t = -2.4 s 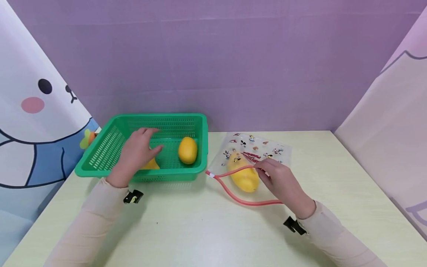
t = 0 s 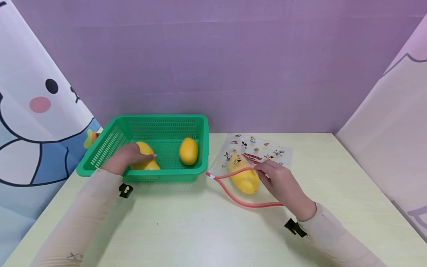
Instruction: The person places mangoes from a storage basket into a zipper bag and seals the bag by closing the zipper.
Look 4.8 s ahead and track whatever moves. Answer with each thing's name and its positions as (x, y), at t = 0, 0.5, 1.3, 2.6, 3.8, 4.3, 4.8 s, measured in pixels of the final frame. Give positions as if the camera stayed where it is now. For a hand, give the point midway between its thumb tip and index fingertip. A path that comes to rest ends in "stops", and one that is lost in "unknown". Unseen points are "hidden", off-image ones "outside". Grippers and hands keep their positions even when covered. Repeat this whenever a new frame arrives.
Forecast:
large yellow mango: (143, 157) (146, 155) (150, 153) (154, 157) (155, 154) (156, 150) (159, 146)
left hand: (144, 156) (146, 150) (151, 146) (155, 153) (157, 149) (157, 145) (161, 142)

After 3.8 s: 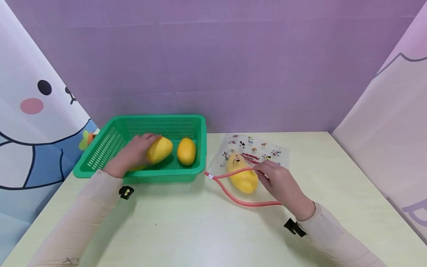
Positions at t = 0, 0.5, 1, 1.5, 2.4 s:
large yellow mango: (153, 154) (153, 150) (157, 145) (160, 142) (167, 143)
left hand: (155, 149) (155, 146) (158, 142) (162, 141) (168, 142)

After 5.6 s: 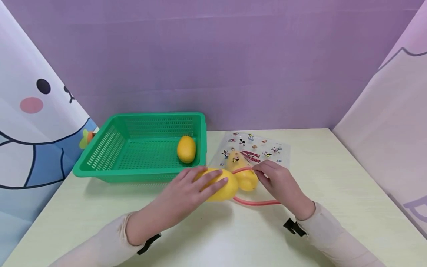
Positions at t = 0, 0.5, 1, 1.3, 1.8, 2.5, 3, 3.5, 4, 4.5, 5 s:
large yellow mango: (213, 185) (218, 189) (224, 192) (227, 193) (228, 193) (233, 191) (235, 188) (237, 186) (239, 185) stops
large yellow mango: (242, 171) (242, 171) (242, 171) (242, 171) (242, 171) (244, 168) (244, 165) (244, 164) (245, 162) stops
left hand: (211, 187) (220, 191) (228, 194) (232, 194) (239, 194) (249, 194) (249, 195) (251, 192) (250, 190) (251, 186) (253, 184)

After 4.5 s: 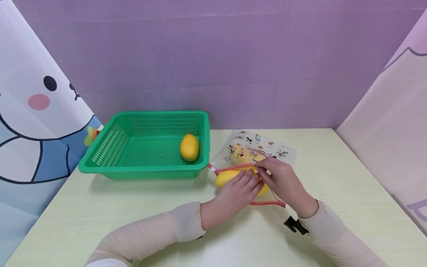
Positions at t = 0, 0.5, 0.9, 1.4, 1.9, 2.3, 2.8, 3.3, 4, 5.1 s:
left hand: (255, 185) (256, 183) (254, 186) (253, 184) (251, 185) (251, 184) (253, 183) (253, 185) (250, 193) (246, 199)

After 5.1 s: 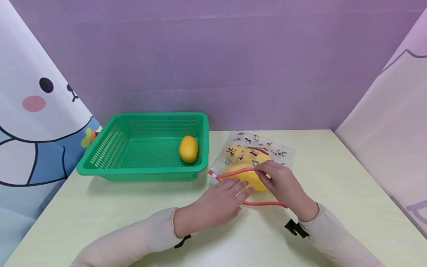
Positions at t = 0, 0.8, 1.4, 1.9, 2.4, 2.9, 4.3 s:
left hand: (245, 200) (229, 187) (214, 167) (203, 159) (195, 148) (191, 139) (183, 126)

